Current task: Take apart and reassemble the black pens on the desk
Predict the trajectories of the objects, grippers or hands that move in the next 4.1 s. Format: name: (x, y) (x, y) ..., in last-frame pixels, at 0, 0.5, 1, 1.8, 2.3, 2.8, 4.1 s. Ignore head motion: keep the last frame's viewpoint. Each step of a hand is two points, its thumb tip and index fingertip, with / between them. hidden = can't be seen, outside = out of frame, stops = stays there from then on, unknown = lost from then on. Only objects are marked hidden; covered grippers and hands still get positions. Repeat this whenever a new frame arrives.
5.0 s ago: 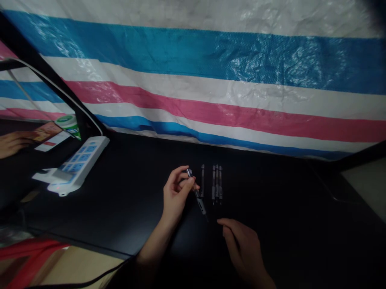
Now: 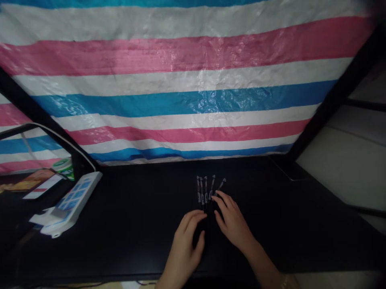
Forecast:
black pen with clear barrel: (202, 191) (203, 191) (203, 188) (203, 188) (203, 186) (202, 184) (201, 177)
black pen with clear barrel: (206, 191) (206, 191) (207, 190) (206, 190) (206, 189) (206, 186) (205, 181)
black pen with clear barrel: (212, 189) (211, 189) (209, 188) (209, 188) (209, 186) (210, 184) (208, 181)
black pen with clear barrel: (220, 188) (216, 187) (210, 186) (210, 185) (211, 184) (211, 183) (212, 180)
left hand: (200, 234)/(206, 219) (203, 212)/(207, 185) (207, 209)/(208, 190) (206, 206)/(207, 192) (207, 204)/(207, 192) (205, 201)/(207, 190) (196, 192)/(207, 184)
right hand: (218, 210)/(211, 197) (215, 209)/(207, 192) (211, 206)/(204, 189) (208, 208)/(204, 191) (210, 205)/(205, 192) (212, 202)/(206, 191) (220, 187)/(216, 185)

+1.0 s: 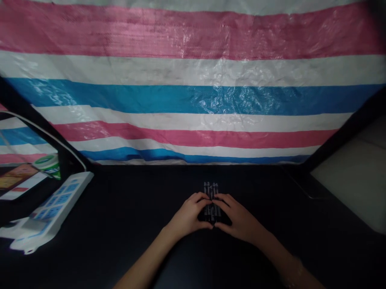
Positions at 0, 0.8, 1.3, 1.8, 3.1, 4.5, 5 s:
black pen with clear barrel: (206, 200) (205, 200) (206, 199) (205, 197) (206, 196) (208, 210) (206, 211)
black pen with clear barrel: (209, 200) (208, 199) (209, 197) (208, 196) (208, 190) stops
left hand: (213, 229)/(215, 204) (212, 224)/(214, 206) (214, 222)/(213, 207) (211, 218)/(214, 204) (201, 205)/(214, 197) (202, 192)/(206, 191) (204, 193)/(205, 193)
right hand: (218, 224)/(210, 203) (214, 226)/(210, 205) (216, 222)/(211, 206) (219, 219)/(213, 206) (229, 202)/(224, 198) (213, 226)/(212, 252) (209, 227)/(203, 241)

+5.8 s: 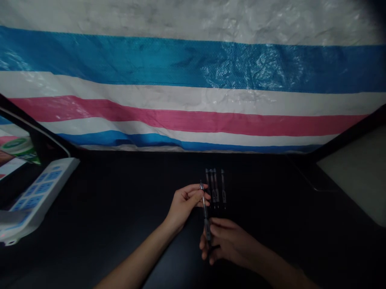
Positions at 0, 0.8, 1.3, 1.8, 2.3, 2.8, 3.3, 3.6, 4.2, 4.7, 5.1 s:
black pen with clear barrel: (206, 213) (204, 212) (197, 203) (207, 213) (205, 210) (205, 209) (205, 205) (207, 205) (201, 203) stops
left hand: (205, 191)/(208, 187) (203, 189)/(204, 185) (188, 178)/(190, 176) (205, 193)/(204, 191) (201, 189)/(203, 187) (200, 188)/(201, 187) (201, 189)/(203, 187) (205, 191)/(207, 182) (203, 191)/(200, 178) (201, 188)/(196, 175) (200, 187)/(197, 176)
right hand: (209, 226)/(206, 232) (207, 240)/(205, 238) (207, 256)/(211, 243) (206, 239)/(212, 235) (207, 228)/(209, 234) (210, 220)/(206, 229) (207, 226)/(208, 235) (207, 226)/(207, 235) (212, 220)/(208, 229) stops

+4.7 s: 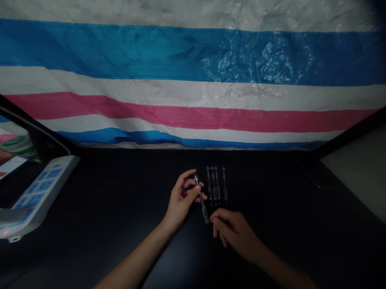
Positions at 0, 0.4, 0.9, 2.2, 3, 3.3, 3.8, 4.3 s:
black pen with clear barrel: (201, 199) (200, 200) (196, 196) (205, 183) (206, 187) (206, 186) (208, 189) (207, 185)
black pen with clear barrel: (209, 185) (209, 185) (209, 185) (210, 184) (211, 186) (210, 185) (214, 186) (221, 186)
left hand: (202, 186)/(196, 173) (201, 186)/(197, 174) (199, 181)/(194, 169) (203, 194)/(214, 186) (204, 202)/(212, 199) (204, 201)/(212, 198) (205, 202)/(213, 198) (205, 190)/(208, 183)
right hand: (212, 219)/(209, 227) (212, 221)/(209, 228) (212, 221)/(208, 228) (220, 207)/(210, 196) (214, 207)/(210, 207) (214, 207)/(210, 207) (216, 207)/(212, 209) (240, 212)/(237, 214)

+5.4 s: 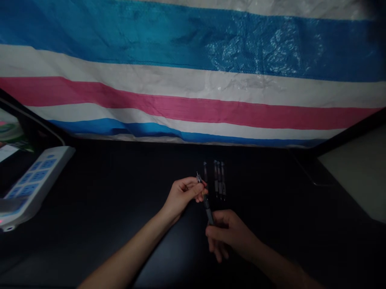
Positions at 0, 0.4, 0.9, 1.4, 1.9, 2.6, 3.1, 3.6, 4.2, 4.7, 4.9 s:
black pen with clear barrel: (206, 201) (206, 206) (206, 203) (206, 205) (205, 205) (198, 198) (199, 199) (205, 200) stops
left hand: (206, 185)/(207, 186) (208, 186)/(208, 186) (206, 184)/(207, 184) (206, 184)/(207, 184) (205, 183)/(206, 183) (191, 170)/(194, 171) (193, 172)/(194, 174) (204, 182)/(201, 184) (202, 182)/(203, 185) stops
right hand: (203, 227)/(206, 234) (208, 217)/(202, 220) (207, 216)/(204, 222) (209, 212)/(204, 224) (206, 225)/(204, 224) (204, 244)/(207, 238) (203, 241)/(207, 236) (205, 221)/(210, 225) (211, 215)/(209, 220) (212, 213)/(211, 222) (213, 210)/(209, 221)

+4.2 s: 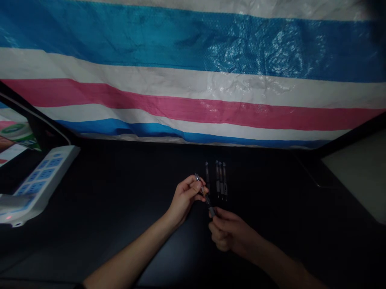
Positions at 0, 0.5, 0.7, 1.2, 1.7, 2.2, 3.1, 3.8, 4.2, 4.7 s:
left hand: (204, 182)/(205, 185) (204, 182)/(205, 185) (203, 183)/(204, 186) (204, 183)/(204, 186) (201, 186)/(203, 188) (200, 189)/(203, 192) (199, 187)/(201, 190) (200, 186)/(201, 188) (201, 186)/(202, 187) (208, 188)/(209, 178)

